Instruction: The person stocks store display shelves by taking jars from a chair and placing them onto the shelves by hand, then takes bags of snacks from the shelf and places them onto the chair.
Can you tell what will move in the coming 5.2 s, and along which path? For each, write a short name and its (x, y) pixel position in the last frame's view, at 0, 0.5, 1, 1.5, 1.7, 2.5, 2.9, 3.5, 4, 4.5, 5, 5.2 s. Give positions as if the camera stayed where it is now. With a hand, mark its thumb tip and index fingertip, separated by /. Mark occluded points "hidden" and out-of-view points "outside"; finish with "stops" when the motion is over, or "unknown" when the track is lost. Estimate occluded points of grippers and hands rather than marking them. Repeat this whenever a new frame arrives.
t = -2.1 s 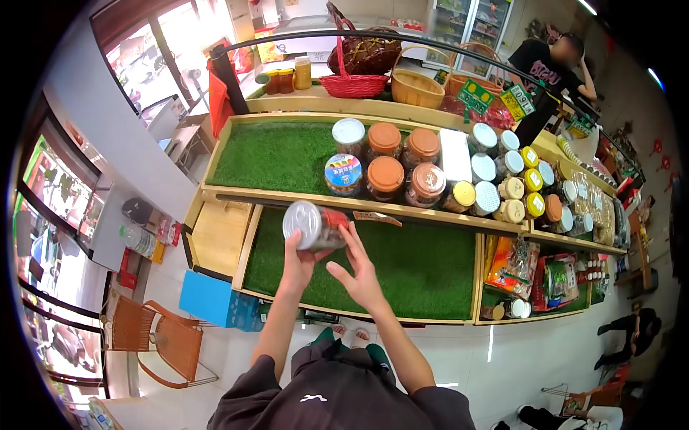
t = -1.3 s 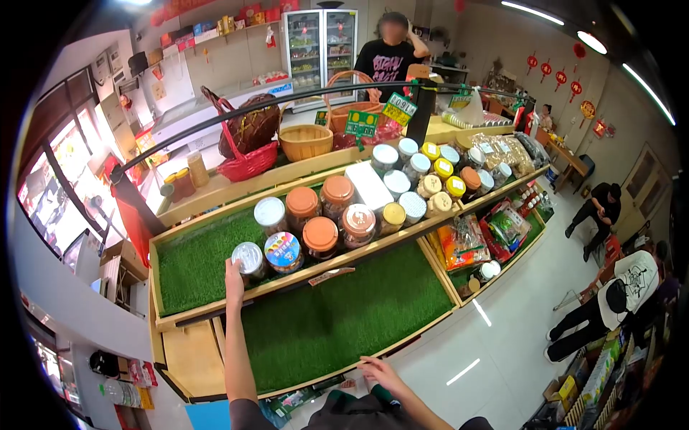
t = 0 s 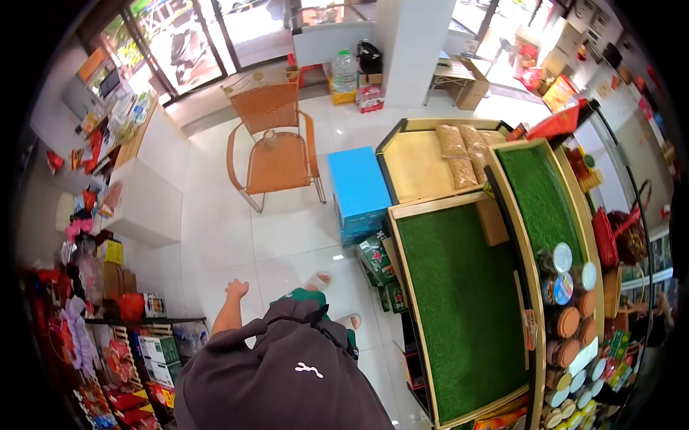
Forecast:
jar of pale food with gold-emblem lid: (270, 140) (270, 140) (270, 140) (270, 140) (270, 140) (274, 139) (279, 153) (294, 244) (313, 319) (397, 354) (442, 361) (459, 379)
left hand: (249, 284)/(240, 282) (265, 235)/(264, 234) (242, 209)/(240, 212) (261, 164)/(258, 167) (269, 147)/(266, 144) (274, 140)/(269, 133) (270, 155)/(285, 145) (279, 243)/(310, 244) (307, 315)/(337, 320) (401, 352)/(416, 347) (446, 362)/(457, 348) (461, 389)/(474, 369)
right hand: (354, 379)/(353, 380) (360, 293)/(360, 295) (332, 257)/(333, 262) (321, 168)/(322, 173) (318, 171)/(317, 177) (286, 157)/(284, 164) (289, 163)/(294, 176) (297, 255)/(309, 259) (304, 330)/(322, 334) (397, 364)/(402, 356) (448, 372)/(451, 364) (464, 394)/(471, 382)

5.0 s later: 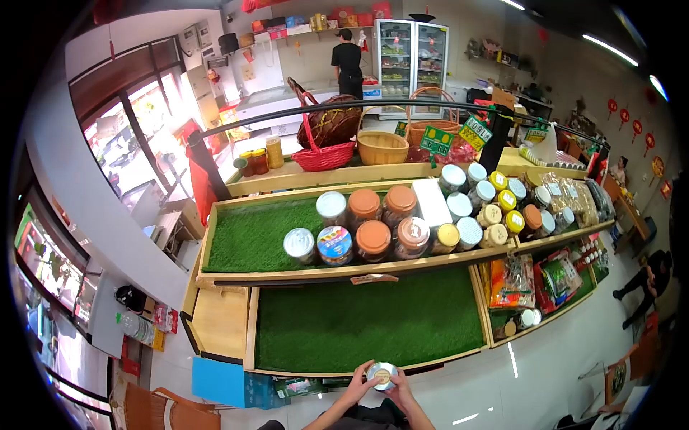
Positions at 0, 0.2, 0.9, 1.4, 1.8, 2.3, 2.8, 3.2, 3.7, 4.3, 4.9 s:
jar of pale food with gold-emblem lid: (382, 376) (409, 362) (420, 337) (276, 300) (253, 219) (301, 217) (309, 221) stops
left hand: (379, 379)/(371, 362) (412, 369)/(397, 349) (424, 355)/(407, 322) (270, 321)/(259, 290) (245, 222)/(253, 218) (290, 215)/(303, 218) (287, 215)/(304, 220) (285, 229)/(305, 235) (280, 231)/(298, 232) (289, 264)/(288, 256) (460, 375)/(454, 363)
right hand: (391, 377)/(390, 366) (421, 363)/(416, 348) (432, 351)/(431, 321) (286, 312)/(287, 271) (255, 214)/(266, 212) (291, 228)/(299, 211) (299, 268)/(291, 244) (291, 274)/(290, 249) (394, 377)/(397, 370) (443, 404)/(442, 404) outside

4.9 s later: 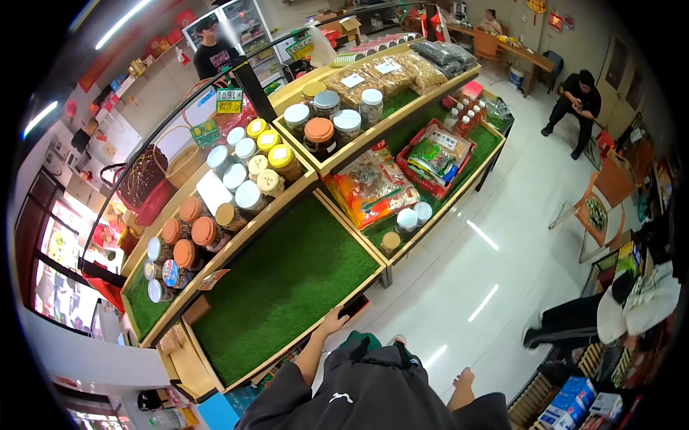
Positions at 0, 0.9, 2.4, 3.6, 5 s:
dark jar with orange lid: (320, 137) (320, 137) (320, 137) (322, 124) (321, 113)
left hand: (348, 317)/(342, 306) (381, 243)/(373, 239) (340, 129)/(323, 135) (328, 119)/(306, 124) (308, 108)/(304, 114)
right hand: (463, 365)/(460, 369) (458, 243)/(458, 245) (452, 177)/(449, 177) (440, 178)/(436, 179) (420, 163)/(414, 160)

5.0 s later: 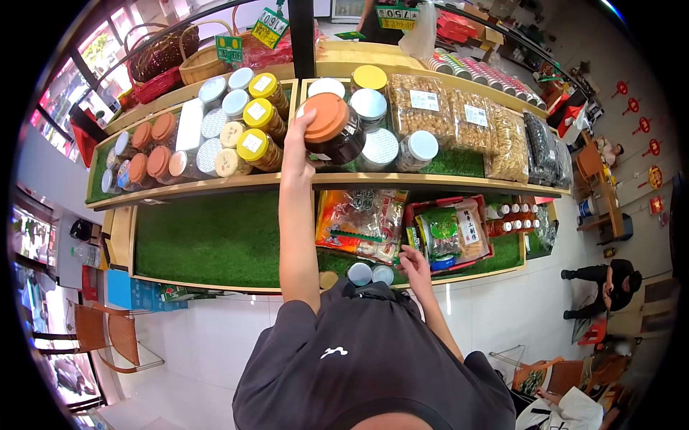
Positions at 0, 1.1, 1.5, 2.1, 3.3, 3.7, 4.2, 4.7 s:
dark jar with orange lid: (331, 127) (309, 341) (228, 403) (176, 387) (100, 354) (96, 353) (109, 345) hidden
left hand: (311, 114)/(314, 110) (312, 350)/(273, 331) (227, 409)/(219, 397) (169, 392)/(175, 387) (100, 360)/(106, 357) (97, 359)/(102, 356) (109, 350)/(115, 349) (109, 346)/(111, 345)
right hand: (404, 258)/(404, 246) (336, 335)/(304, 319) (229, 398)/(224, 379) (171, 381)/(176, 374) (95, 351)/(100, 342) (91, 351)/(95, 344) (107, 346)/(108, 339) (106, 345)/(108, 344)

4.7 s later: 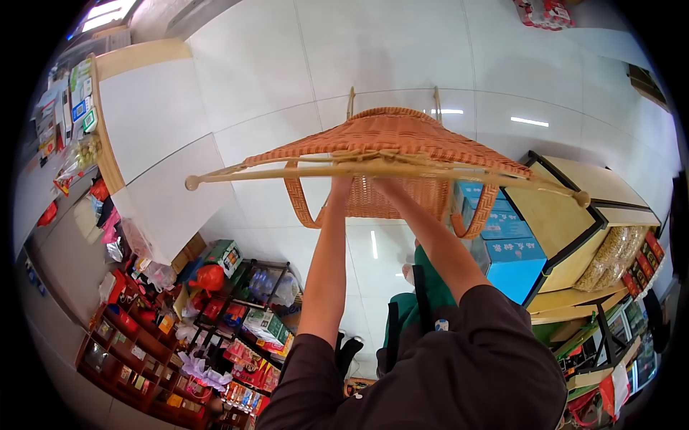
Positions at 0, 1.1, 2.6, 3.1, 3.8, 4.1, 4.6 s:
left hand: (353, 156)/(355, 153) (358, 331)/(356, 327) (429, 363)/(430, 359) (430, 375)/(431, 371) (444, 403)/(446, 401) (451, 420)/(454, 418) outside
right hand: (355, 166)/(357, 154) (411, 248)/(412, 244) (358, 378)/(358, 372) (371, 368)/(372, 364) (406, 386)/(405, 382) (420, 397)/(421, 393) (451, 428)/(454, 427)

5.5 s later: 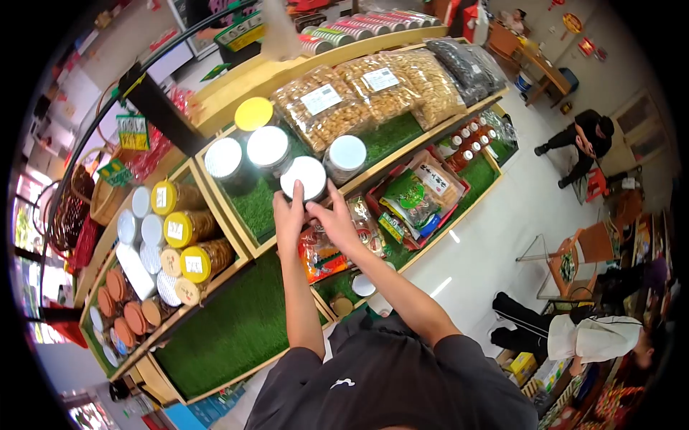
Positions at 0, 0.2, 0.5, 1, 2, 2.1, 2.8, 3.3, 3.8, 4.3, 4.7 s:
clear jar with white patterned lid: (304, 181) (300, 184) (309, 232) (391, 337) outside outside outside outside outside outside outside
left hand: (297, 182)/(295, 193) (294, 188)/(287, 196) (288, 241)/(295, 221) (384, 336)/(376, 332) outside outside outside outside outside outside outside
right hand: (310, 205)/(324, 182) (311, 211)/(326, 180) (343, 258)/(351, 221) (411, 337)/(400, 331) outside/(316, 418) outside/(301, 429) outside outside outside outside outside

